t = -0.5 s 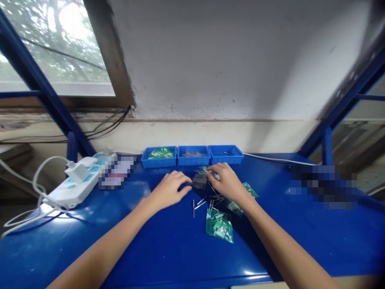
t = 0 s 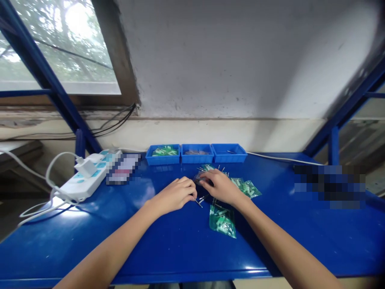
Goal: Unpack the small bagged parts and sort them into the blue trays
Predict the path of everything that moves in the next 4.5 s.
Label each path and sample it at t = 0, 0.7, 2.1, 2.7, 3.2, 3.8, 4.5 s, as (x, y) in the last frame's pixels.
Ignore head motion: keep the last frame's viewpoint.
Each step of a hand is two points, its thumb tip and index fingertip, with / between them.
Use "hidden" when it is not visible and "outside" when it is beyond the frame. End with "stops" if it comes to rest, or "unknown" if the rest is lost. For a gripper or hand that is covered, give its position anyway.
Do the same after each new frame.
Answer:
small green parts bag: hidden hidden (188, 183) (186, 187) (190, 179) (188, 180) (182, 166)
left hand: (194, 196)/(195, 199) (190, 177)/(193, 178) (187, 182)/(191, 177) (182, 180)/(187, 180) (181, 180)/(185, 172) (184, 182)/(186, 180) (177, 163)/(176, 170)
right hand: (201, 181)/(199, 179) (200, 178)/(198, 182) (192, 176)/(191, 180) (202, 174)/(196, 178) (196, 182)/(194, 177) (199, 183)/(190, 180) (197, 184)/(188, 175)

